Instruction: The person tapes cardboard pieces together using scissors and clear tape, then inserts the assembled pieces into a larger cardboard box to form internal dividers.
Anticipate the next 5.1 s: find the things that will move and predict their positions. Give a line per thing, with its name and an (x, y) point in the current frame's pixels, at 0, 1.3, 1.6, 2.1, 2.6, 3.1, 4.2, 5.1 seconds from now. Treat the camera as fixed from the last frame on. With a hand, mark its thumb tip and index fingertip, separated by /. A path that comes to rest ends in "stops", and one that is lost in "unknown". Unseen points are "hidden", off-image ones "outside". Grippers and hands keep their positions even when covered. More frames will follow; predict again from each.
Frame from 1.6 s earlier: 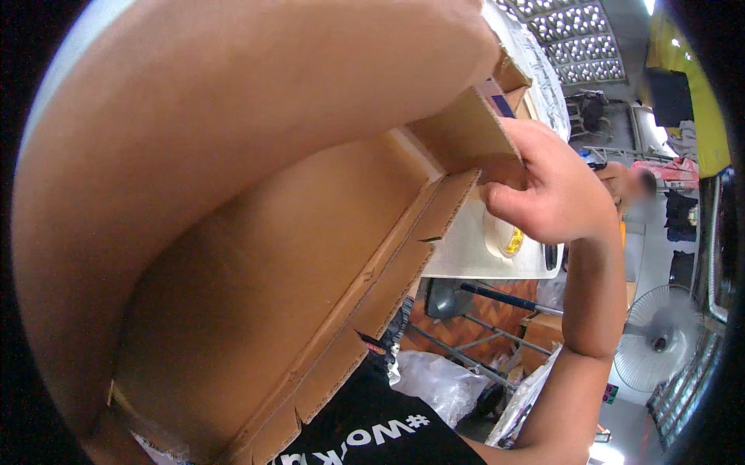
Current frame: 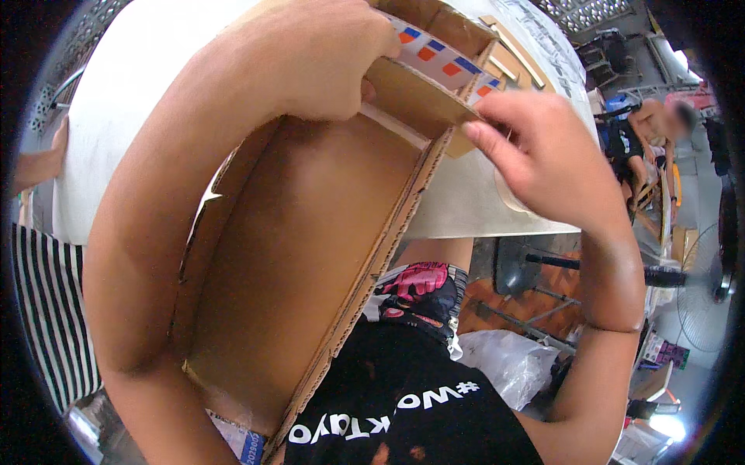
long notched cardboard box: (309, 238) (324, 251) (320, 255) (320, 268) (318, 269) (287, 254) (299, 252) (292, 234)
slotted cardboard divider printed FILM: (417, 102) (426, 110) (424, 111) (398, 123) (397, 129) (348, 95) (353, 101) (352, 113)
left hand: (348, 79)/(370, 57) (373, 73)/(376, 72) (363, 79)/(360, 81) (362, 88)/(352, 97) (362, 88)/(356, 94) (298, 21)/outside (322, 152)/(313, 149) (308, 141)/(303, 137)

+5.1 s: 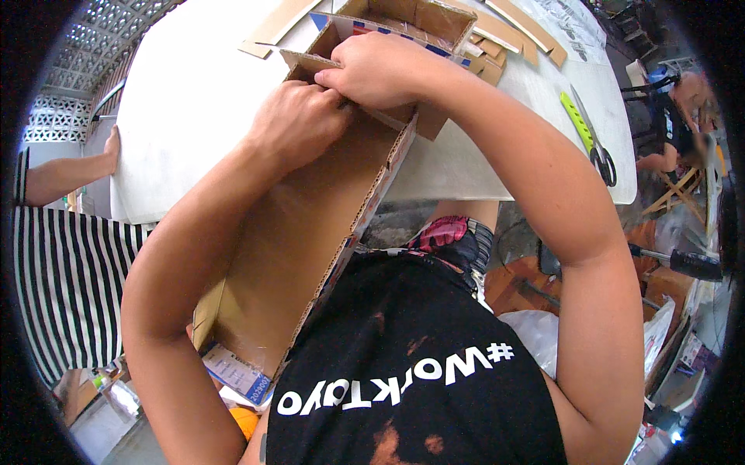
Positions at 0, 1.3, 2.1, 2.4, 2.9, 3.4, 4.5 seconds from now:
long notched cardboard box: (320, 192) (319, 195) (323, 212) (323, 216) (339, 222) (370, 137) (330, 209)
slotted cardboard divider printed FILM: (361, 93) (363, 90) (369, 105) (363, 96) (390, 108) (381, 126) (375, 100)
left hand: (328, 118)/(325, 116) (304, 105)/(304, 100) (306, 104)/(316, 90) (338, 79)/(354, 69) (354, 77)/(359, 81) (325, 114)/(330, 98) (348, 79)/(368, 61)
right hand: (317, 77)/(349, 77) (333, 61)/(349, 62) (317, 63)/(360, 81) (354, 85)/(379, 80) (370, 98)/(402, 95) (438, 210)/(451, 189) (364, 64)/(386, 69)

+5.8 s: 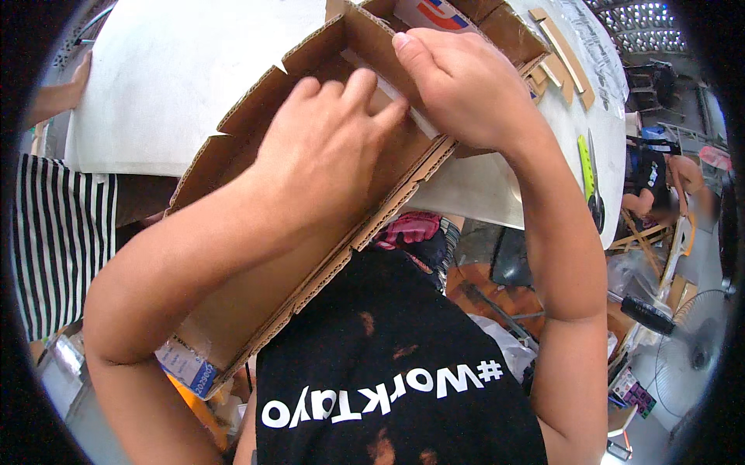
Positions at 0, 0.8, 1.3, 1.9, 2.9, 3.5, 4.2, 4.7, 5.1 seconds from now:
long notched cardboard box: (349, 215) (301, 138) (314, 213) (344, 171) (298, 90) (648, 275) (223, 147) (229, 132) (234, 80)
slotted cardboard divider printed FILM: (390, 58) (383, 56) (380, 51) (380, 54) (389, 23) outside stops
taped brown cardboard piece: (553, 72) (553, 72) (553, 72) (553, 72) (553, 72) (553, 72) (553, 72) (546, 21) (535, 19)
taped brown cardboard piece: (563, 56) (563, 56) (563, 56) (563, 56) (563, 56) (563, 56) (563, 56) (577, 57) (579, 58)
left hand: (355, 134)/(379, 95) (374, 170)/(390, 135) (350, 139)/(398, 109) (338, 126)/(366, 84) (336, 117)/(334, 102) (193, 97)/(217, 52) (138, 189)/(137, 184) (157, 177)/(152, 172) (434, 72)/(461, 53)
right hand: (402, 38)/(411, 65) (393, 40)/(402, 63) (395, 41)/(405, 65) (395, 42)/(404, 67) (379, 43)/(383, 50) unknown

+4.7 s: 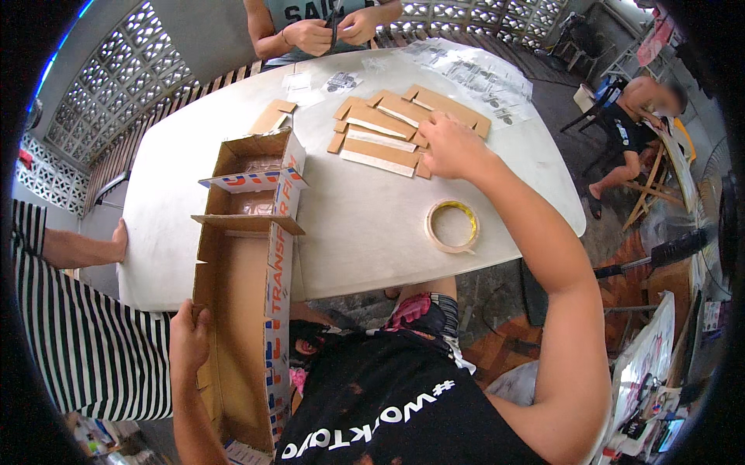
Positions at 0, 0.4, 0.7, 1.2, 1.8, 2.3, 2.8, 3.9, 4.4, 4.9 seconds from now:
long notched cardboard box: (247, 279) (237, 247) stops
slotted cardboard divider printed 100meter: (378, 137) (378, 137) (378, 137) (378, 137) (378, 137) (375, 120) (374, 116) (391, 120) (395, 113) (298, 204)
taped brown cardboard piece: (378, 155) (378, 155) (389, 151) (392, 151) (386, 149) (390, 150) (375, 146) (391, 162) (406, 184) (406, 184)
taped brown cardboard piece: (375, 120) (375, 120) (375, 120) (375, 120) (375, 120) (360, 103) stops
taped brown cardboard piece: (403, 109) (406, 108) (411, 111) (401, 97) (398, 93) (399, 86) stops
left hand: (205, 313)/(201, 310) (342, 203)/(353, 180) (376, 183)/(397, 158) (379, 180)/(396, 160) (379, 182)/(397, 162) (371, 165)/(381, 150) (329, 129)/(327, 134) (331, 108)/(330, 112) (306, 143)/(306, 149) (292, 196)/(294, 187)
right hand: (433, 151)/(427, 138) (432, 148)/(429, 142) (433, 145)/(432, 143) (428, 131)/(427, 131) (419, 133)/(416, 130) (414, 113)/(414, 112) (405, 139)/(407, 134) (423, 180)/(427, 166) (400, 155)/(405, 132) (363, 185)/(357, 172)

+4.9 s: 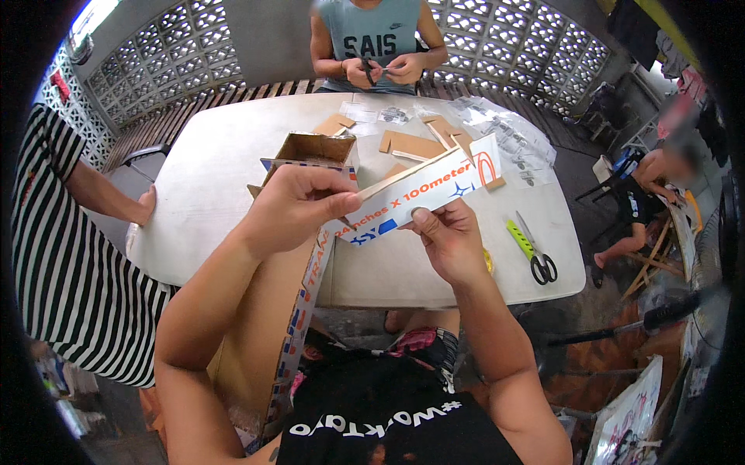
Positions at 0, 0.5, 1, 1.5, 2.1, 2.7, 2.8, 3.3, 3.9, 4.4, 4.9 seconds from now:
slotted cardboard divider printed 100meter: (417, 192) (394, 208) (411, 195) (392, 215) (393, 230) (385, 236) (386, 234) (404, 252) (289, 182) stops
left hand: (359, 202)/(357, 196) (345, 209)/(355, 205) (363, 223)/(350, 204) (385, 198)/(378, 180) (381, 199)/(387, 208) (360, 208)/(366, 214) (359, 226)/(361, 223) (366, 265)/(363, 234) (264, 207)/(244, 157) (225, 169)/(229, 150) (251, 208)/(247, 173)
right hand: (413, 209)/(409, 198) (394, 229)/(390, 218) (412, 217)/(410, 204) (393, 237)/(392, 224) (389, 251)/(390, 239) (381, 250)/(376, 238) (383, 246)/(378, 235) (388, 257)/(379, 236) (380, 173)/(363, 167) (344, 207)/(342, 200) (338, 213)/(339, 205)

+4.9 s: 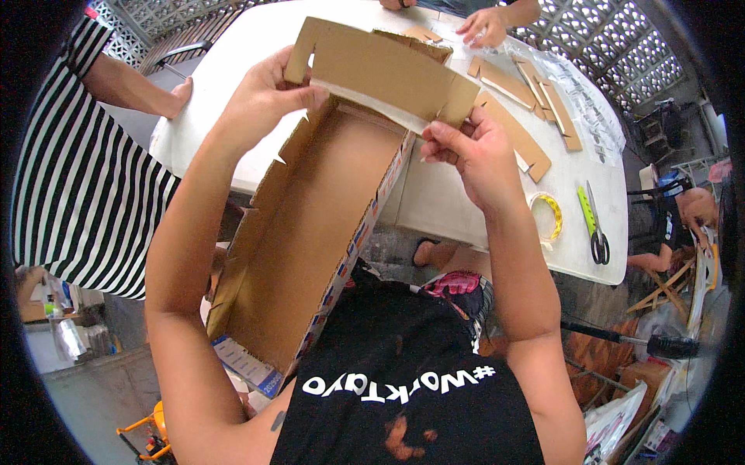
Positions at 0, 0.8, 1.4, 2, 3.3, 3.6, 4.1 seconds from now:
long notched cardboard box: (320, 209) (320, 209) (320, 209) (320, 209) (335, 173) (334, 174) (336, 188)
slotted cardboard divider printed 100meter: (382, 76) (368, 106) (363, 118) (360, 123) (373, 133) (373, 133) (366, 121)
left hand: (325, 93)/(324, 56) (298, 100)/(306, 97) (297, 111)/(307, 102) (295, 115)/(308, 105) (393, 200)/(389, 195) (398, 204)/(392, 192) (404, 208)/(396, 203)
right hand: (434, 120)/(432, 113) (416, 131)/(417, 129) (416, 152)/(416, 143) (419, 155)/(423, 148) (428, 181)/(430, 159) (431, 177)/(435, 159) (394, 136)/(411, 129)

